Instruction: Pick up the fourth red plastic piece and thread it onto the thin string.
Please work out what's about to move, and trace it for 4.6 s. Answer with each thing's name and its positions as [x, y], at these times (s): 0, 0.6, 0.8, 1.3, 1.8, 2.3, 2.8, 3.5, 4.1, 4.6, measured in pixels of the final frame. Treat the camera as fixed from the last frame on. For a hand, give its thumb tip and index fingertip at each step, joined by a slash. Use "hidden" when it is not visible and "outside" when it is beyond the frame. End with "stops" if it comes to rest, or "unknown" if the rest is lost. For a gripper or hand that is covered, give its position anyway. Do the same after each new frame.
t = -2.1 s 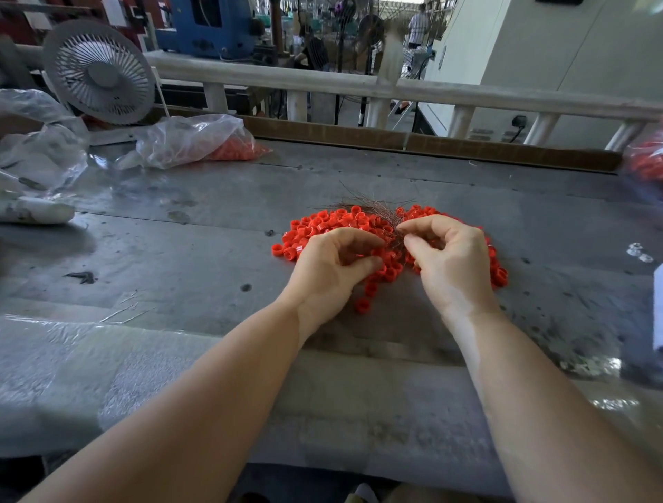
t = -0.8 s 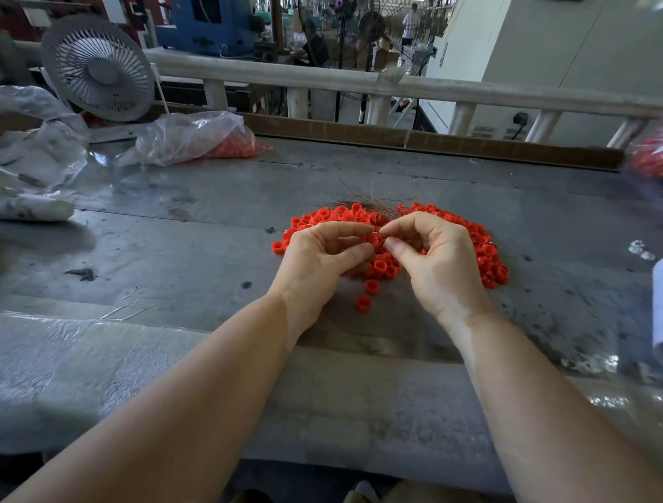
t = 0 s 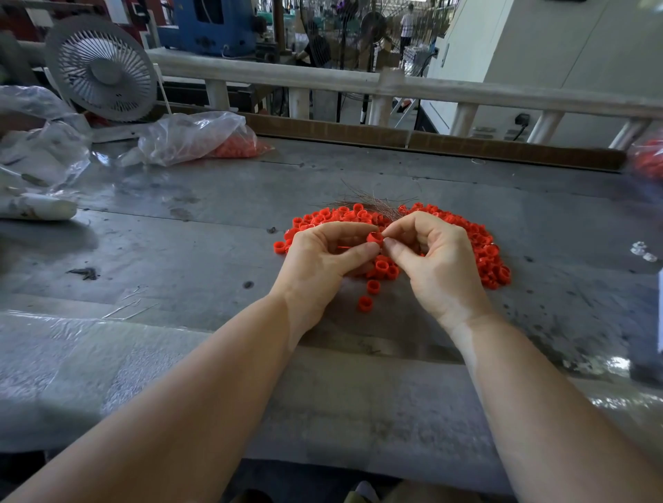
left hand: [378, 248]/[380, 229] [383, 246]/[385, 231] [382, 246]/[382, 229] [370, 238]/[379, 223] [372, 240]/[384, 224] [377, 250]/[384, 227] [372, 241]/[385, 226] [371, 242]/[382, 221] [373, 243]/[381, 225] [367, 234]/[371, 221]
right hand: [381, 239]/[379, 241] [378, 240]/[378, 240] [377, 240]/[379, 242] [384, 233]/[383, 234] [387, 228]/[389, 229] [383, 232]/[381, 231] [385, 229]/[382, 227] [384, 231]/[383, 229] [387, 228]/[386, 226] [380, 234]/[379, 234]

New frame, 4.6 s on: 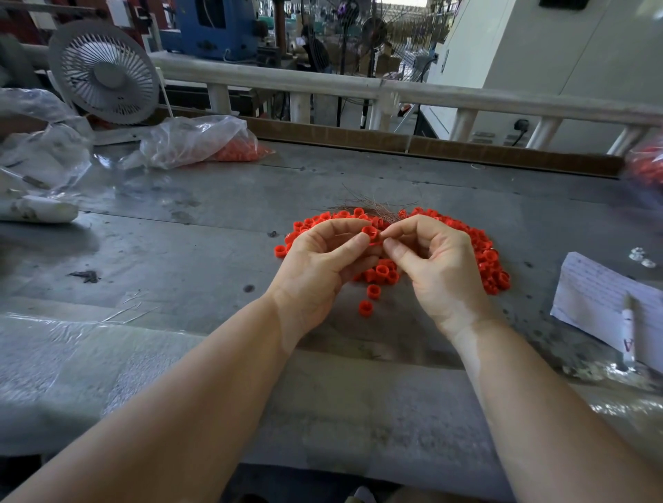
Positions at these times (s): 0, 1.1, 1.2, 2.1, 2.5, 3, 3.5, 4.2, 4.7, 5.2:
left hand: [367, 239]/[372, 226] [368, 242]/[378, 224] [368, 243]/[378, 226] [367, 242]/[377, 226] [365, 245]/[381, 224] [367, 247]/[384, 230] [368, 251]/[388, 233] [365, 245]/[380, 227] [362, 241]/[376, 225] [363, 243]/[374, 229]

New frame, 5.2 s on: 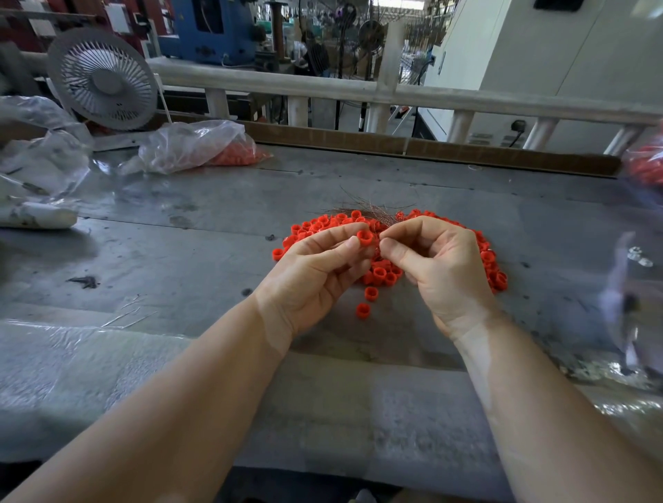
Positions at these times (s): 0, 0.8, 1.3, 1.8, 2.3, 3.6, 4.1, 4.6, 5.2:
right hand: [375, 241]/[381, 239] [378, 240]/[382, 234] [373, 247]/[378, 245] [374, 242]/[383, 243] [369, 244]/[379, 249] [382, 236]/[373, 230] [366, 244]/[365, 248] [367, 247]/[366, 251] [386, 241]/[386, 238]

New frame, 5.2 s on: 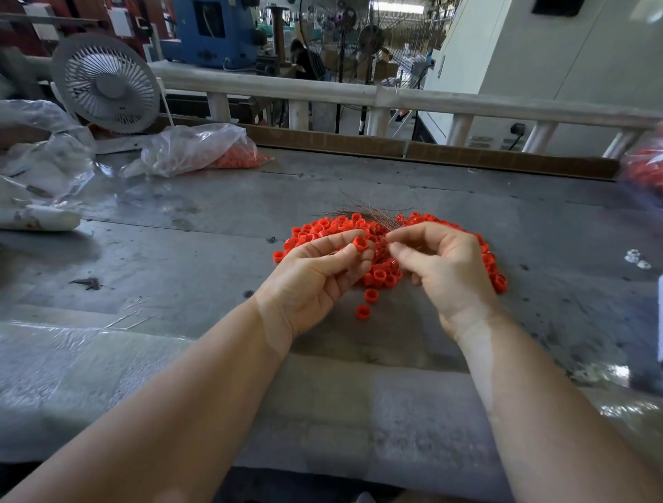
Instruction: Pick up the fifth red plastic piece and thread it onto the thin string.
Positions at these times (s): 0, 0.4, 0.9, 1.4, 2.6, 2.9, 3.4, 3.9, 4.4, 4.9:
red plastic cap: [360, 244] [364, 251] [373, 252] [376, 244] [376, 245] stops
left hand: [358, 250]/[369, 238] [360, 258]/[370, 245] [368, 259]/[382, 244] [369, 252]/[385, 232] [368, 254]/[386, 233] [369, 254]/[387, 239] stops
right hand: [386, 245]/[386, 242] [439, 251]/[431, 247] [432, 254]/[431, 250] [418, 235]/[414, 230] [409, 235]/[403, 219] [412, 234]/[406, 222] [413, 238]/[408, 224] [418, 236]/[416, 217] [421, 234]/[417, 218] [422, 232]/[420, 218]

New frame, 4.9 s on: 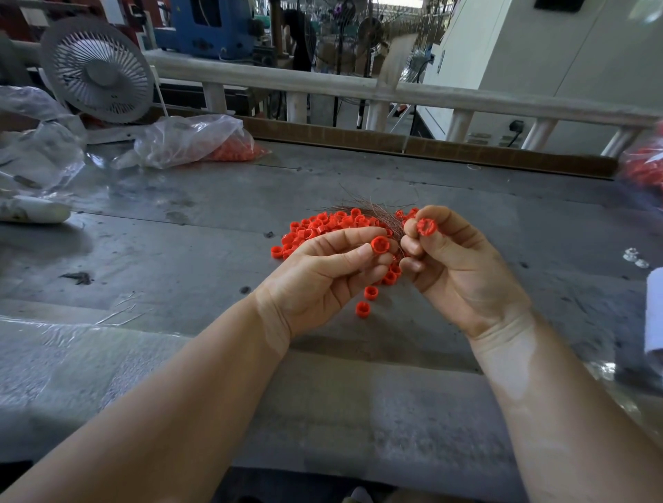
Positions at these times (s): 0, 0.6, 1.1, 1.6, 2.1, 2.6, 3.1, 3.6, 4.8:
red plastic piece with metal insert: [426, 227] [420, 226] [423, 226] [417, 228] [415, 232] stops
right hand: [424, 228]/[422, 214] [424, 231]/[422, 212] [424, 231]/[417, 212] [421, 232]/[413, 219] stops

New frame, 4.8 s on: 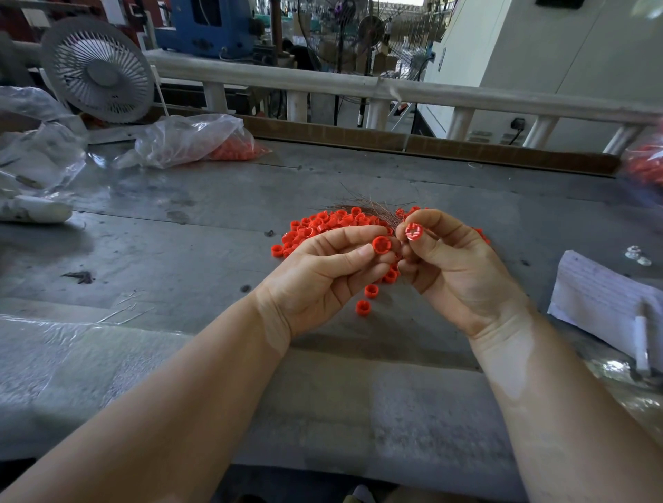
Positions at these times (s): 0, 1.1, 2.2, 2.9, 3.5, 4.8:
red plastic cap: [381, 245] [374, 243] [367, 243] stops
red plastic piece with metal insert: [413, 231] [382, 242] [373, 243] stops
left hand: [370, 254]/[389, 233] [372, 250]/[382, 236] [364, 248]/[373, 235] stops
right hand: [416, 235]/[411, 219] [380, 236]/[384, 233] [377, 238]/[372, 235] [376, 242]/[376, 240] stops

